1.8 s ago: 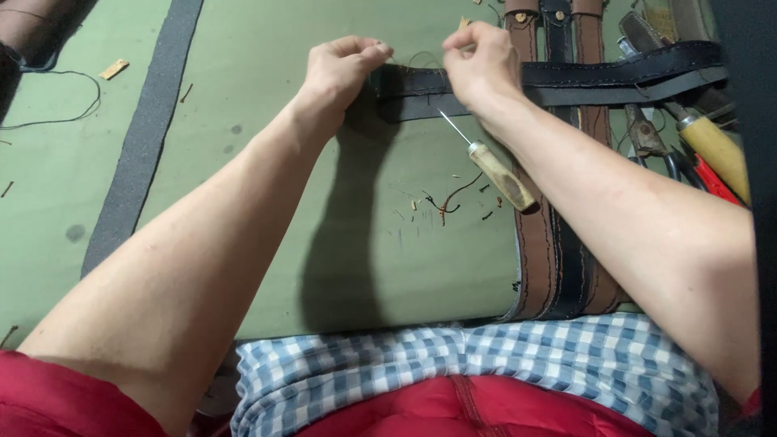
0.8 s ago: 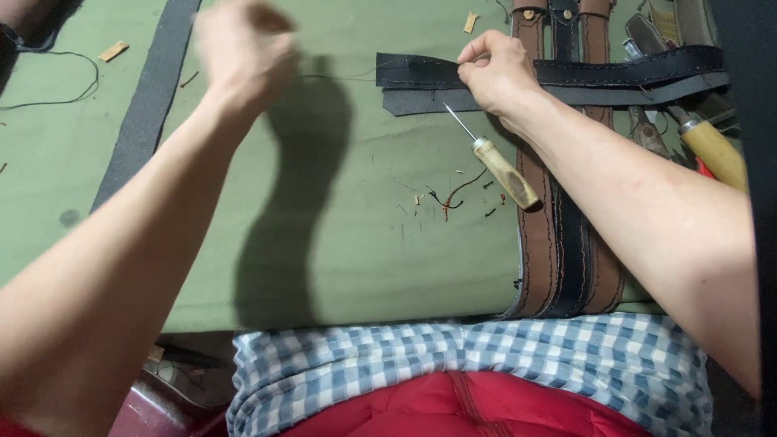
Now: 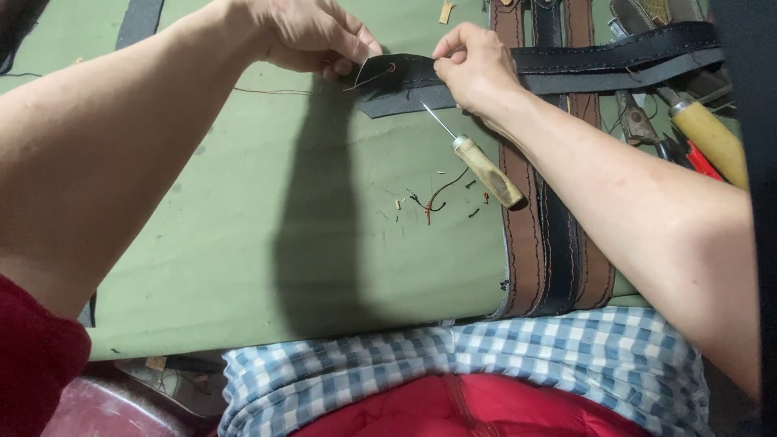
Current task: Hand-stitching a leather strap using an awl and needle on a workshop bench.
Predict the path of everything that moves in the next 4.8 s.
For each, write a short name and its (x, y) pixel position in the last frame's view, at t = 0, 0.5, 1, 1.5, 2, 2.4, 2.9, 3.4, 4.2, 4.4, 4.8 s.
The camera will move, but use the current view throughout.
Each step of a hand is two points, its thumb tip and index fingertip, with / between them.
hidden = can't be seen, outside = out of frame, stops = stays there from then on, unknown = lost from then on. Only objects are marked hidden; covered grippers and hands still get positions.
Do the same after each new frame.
brown stitching thread: (316, 91) (312, 92) (307, 85) (265, 90) (258, 90) (332, 72) (333, 70) (286, 62) (251, 54) (248, 51) (241, 48)
left hand: (373, 61)/(373, 67) (330, 61)/(327, 68) (364, 67)/(342, 70) (367, 68)/(353, 72) (340, 66)/(340, 79) (320, 70)/(327, 77) (318, 69)/(317, 77) (206, 56)/(200, 43) (334, 67)/(331, 67) (339, 69)/(336, 69) (321, 63)/(314, 65)
right hand: (441, 68)/(437, 59) (443, 69)/(435, 58) (441, 73)/(434, 56) (440, 72)/(433, 58) (439, 73)/(433, 58) (434, 66)/(426, 43) (395, 74)/(394, 62) stops

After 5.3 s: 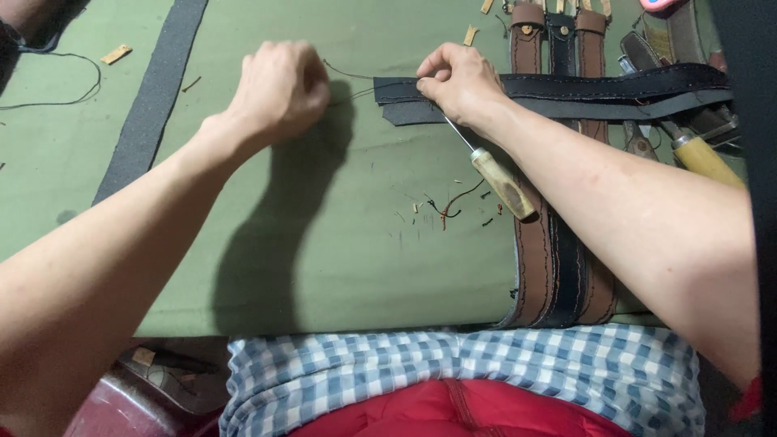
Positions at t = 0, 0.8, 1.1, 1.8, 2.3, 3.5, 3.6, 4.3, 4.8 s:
wooden-handled awl: (494, 172) (494, 172) (494, 172) (447, 132) (435, 130) (432, 132) (432, 131) (430, 141) (432, 142)
brown stitching thread: (346, 75) (338, 96) (297, 56) stops
left hand: (316, 82)/(325, 88) (388, 81)/(389, 85) (394, 91)/(389, 85) (395, 97)/(389, 86) (395, 97)/(391, 84) (391, 90)/(391, 84) (389, 80)/(389, 83) (383, 83)/(391, 83) (393, 89)/(394, 89)
right hand: (422, 87)/(421, 76) (421, 85)/(421, 76) (441, 74)/(436, 65) (430, 96)/(429, 55) (420, 101)/(413, 70) (418, 103)/(410, 67) (418, 102)/(409, 67) (414, 96)/(408, 78) (407, 89)/(411, 79)

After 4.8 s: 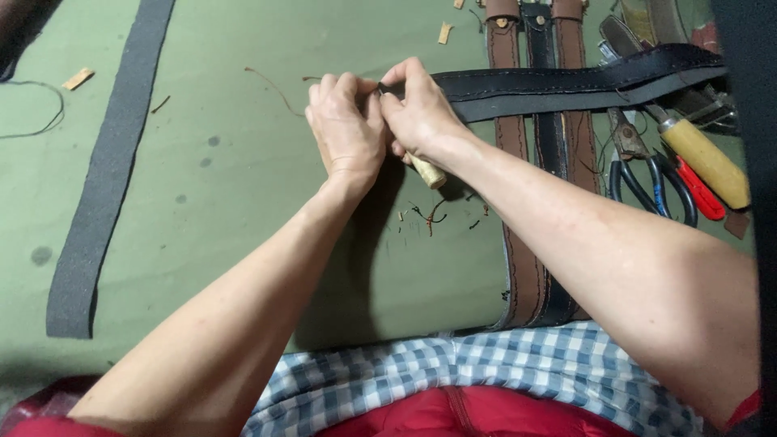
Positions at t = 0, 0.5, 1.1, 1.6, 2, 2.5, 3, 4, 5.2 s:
wooden-handled awl: (415, 148) (412, 138) (416, 141) (412, 134) (411, 136) (411, 136) (411, 138) (410, 137) (401, 138)
brown stitching thread: (284, 97) (284, 97) (284, 97) (284, 97) (354, 82) (362, 76) (367, 61) (359, 68) (354, 85)
left hand: (371, 96)/(371, 96) (368, 80)/(368, 82) (367, 93)/(364, 93) (368, 97)/(369, 102) (334, 70)/(355, 65) (361, 82)/(352, 79) (368, 50)/(366, 50) (349, 70)/(342, 64) (373, 83)/(368, 85)
right hand: (384, 97)/(387, 86) (394, 126)/(404, 62) (396, 119)/(384, 89) (388, 115)/(390, 91) (385, 115)/(395, 75) (390, 120)/(396, 77) (391, 122)/(394, 77) (390, 122)/(396, 78) (383, 116)/(384, 83)

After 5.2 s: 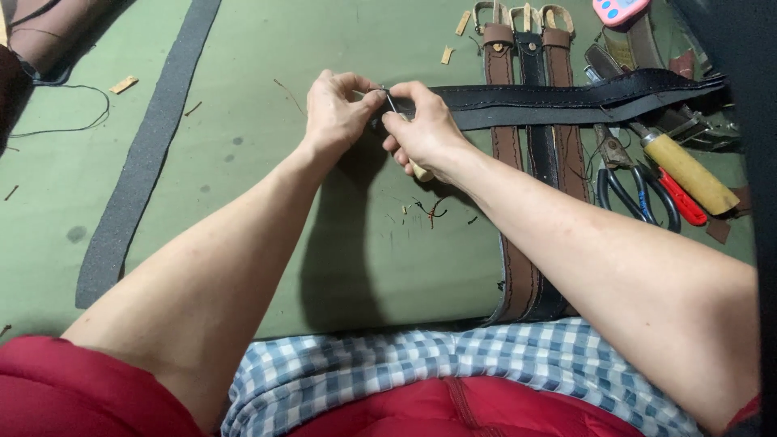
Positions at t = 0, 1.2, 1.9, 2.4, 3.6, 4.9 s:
wooden-handled awl: (406, 141) (410, 141) (438, 139) (450, 169) (439, 184) (439, 184)
brown stitching thread: (364, 92) (288, 87) (289, 88) (365, 91) (372, 89) (375, 94)
left hand: (382, 91)/(377, 94) (369, 85)/(368, 94) (366, 93)/(371, 91) (354, 90)/(358, 86) (366, 88)/(368, 92) (366, 110)/(359, 103)
right hand: (390, 116)/(392, 90) (391, 122)/(387, 86) (416, 120)/(415, 89) (423, 129)/(413, 105) (388, 96)/(390, 101) (396, 88)/(392, 89)

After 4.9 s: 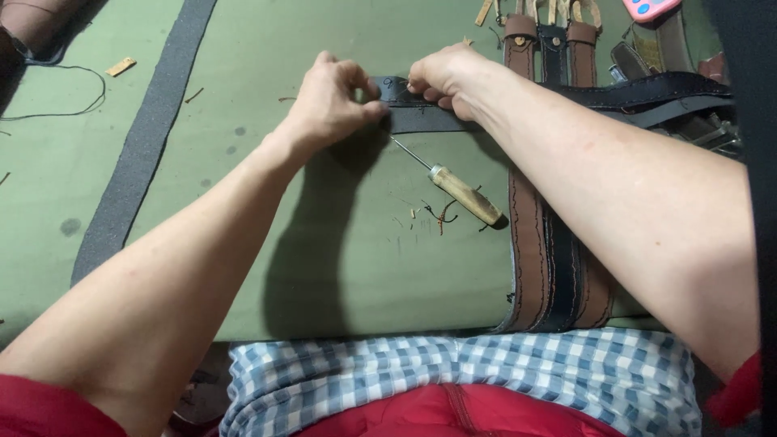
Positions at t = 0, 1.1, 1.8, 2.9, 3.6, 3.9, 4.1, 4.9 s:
left hand: (381, 104)/(373, 97) (369, 97)/(363, 80) (392, 81)/(372, 64) (380, 95)/(380, 95) (378, 89)/(380, 84) (380, 89)/(378, 86) (379, 90)/(383, 84) (347, 70)/(349, 76)
right hand: (414, 82)/(409, 82) (420, 86)/(421, 88) (410, 88)/(414, 90) (399, 83)/(401, 85) (393, 85)/(397, 86) (392, 85)/(397, 87) (391, 84)/(397, 86) (441, 59)/(433, 56)

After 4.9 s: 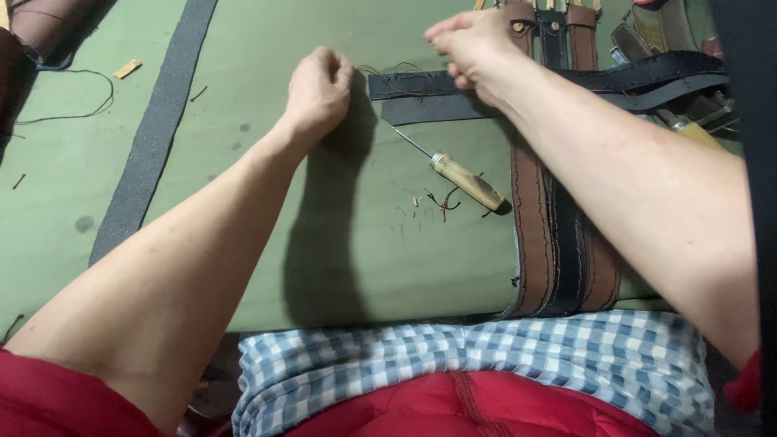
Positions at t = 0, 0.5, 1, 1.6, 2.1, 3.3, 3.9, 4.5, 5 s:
black stitched leather strap: (559, 81) (552, 82) (556, 78) (542, 79) (543, 78) (551, 81) (558, 78) (559, 75) (564, 75)
brown stitching thread: (391, 70) (315, 72) (305, 120) (346, 74) (360, 73) (338, 66) (287, 75) stops
left hand: (343, 64)/(345, 70) (230, 79)/(231, 58) (350, 71)/(354, 63) (317, 64)/(315, 63) (355, 79)/(348, 75) (299, 66)/(315, 59) (377, 80)/(377, 83) (391, 79)/(386, 87) (386, 91)/(383, 93)
right hand: (435, 48)/(427, 45) (444, 82)/(443, 73) (435, 88)/(435, 73) (432, 80)/(436, 75) (433, 80)/(437, 74) (444, 82)/(439, 73) (441, 85)/(422, 67) (411, 85)/(403, 78) (416, 99)/(400, 80)

